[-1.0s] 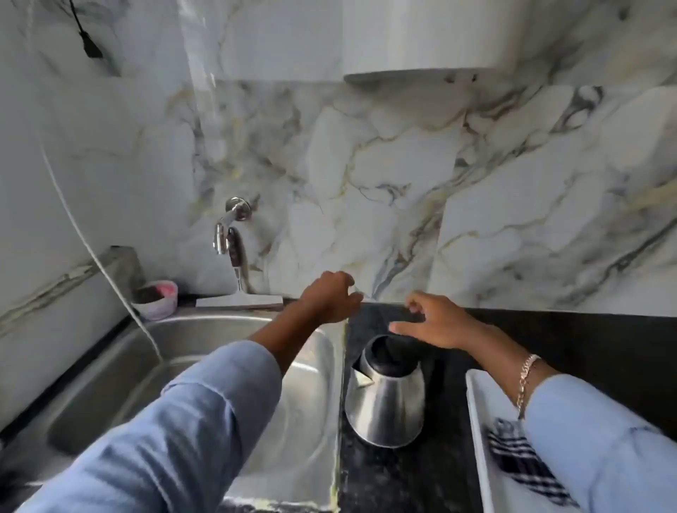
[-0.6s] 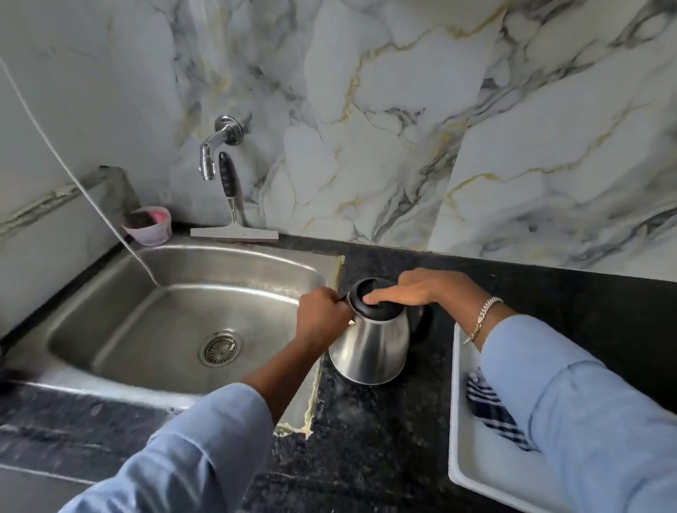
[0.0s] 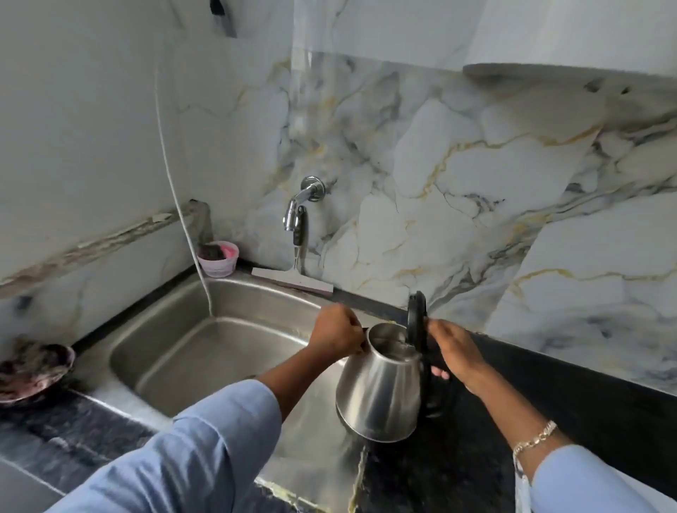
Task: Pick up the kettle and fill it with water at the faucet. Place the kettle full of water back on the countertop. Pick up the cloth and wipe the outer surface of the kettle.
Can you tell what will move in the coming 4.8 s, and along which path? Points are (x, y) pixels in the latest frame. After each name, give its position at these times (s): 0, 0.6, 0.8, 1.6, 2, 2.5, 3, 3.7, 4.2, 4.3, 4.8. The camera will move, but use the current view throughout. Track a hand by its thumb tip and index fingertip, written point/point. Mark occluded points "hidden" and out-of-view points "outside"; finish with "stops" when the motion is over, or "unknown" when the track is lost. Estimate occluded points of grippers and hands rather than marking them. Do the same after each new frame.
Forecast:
steel electric kettle: (383, 385) (282, 282) (281, 272) (281, 263) (287, 271) (351, 352) (445, 437) (464, 425) (464, 425) (464, 425) (414, 424)
checkered cloth: outside outside outside outside outside outside outside outside outside (520, 493) (453, 405)
left hand: (356, 336)/(363, 341) (275, 219)/(287, 218) (285, 220)/(286, 217) (286, 219)/(291, 218) (297, 217)/(291, 221) (359, 309)/(348, 314) (442, 393)/(416, 391) outside outside (504, 462)/(516, 465) (452, 385)/(467, 378)
right hand: (418, 317)/(422, 338) (322, 243)/(324, 268) (317, 238)/(321, 262) (321, 234)/(323, 258) (332, 235)/(337, 268) (412, 303)/(420, 337) (493, 379)/(504, 400) outside outside (524, 482)/(532, 486) (458, 397)/(494, 400)

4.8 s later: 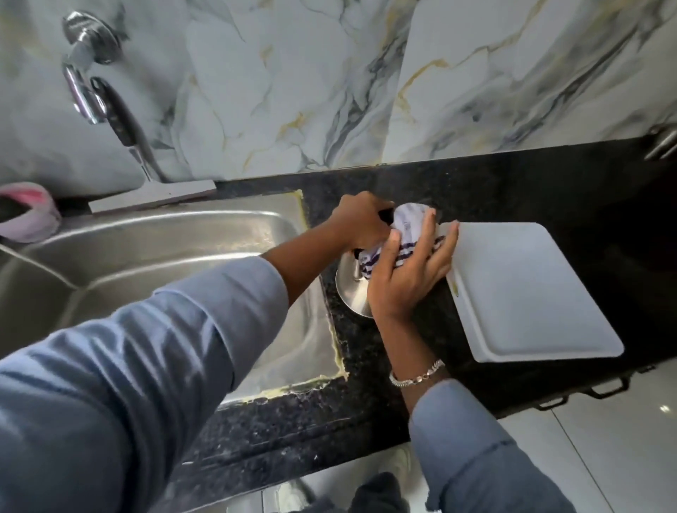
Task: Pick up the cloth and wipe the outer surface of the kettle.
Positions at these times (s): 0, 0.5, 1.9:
steel electric kettle: (365, 273) (355, 273) (366, 250)
checkered cloth: (402, 239) (397, 250) (524, 280)
left hand: (388, 222)/(397, 208) (384, 229)/(378, 226) (493, 273)/(489, 266)
right hand: (399, 230)/(428, 216) (393, 253)/(421, 243) (524, 287)/(514, 267)

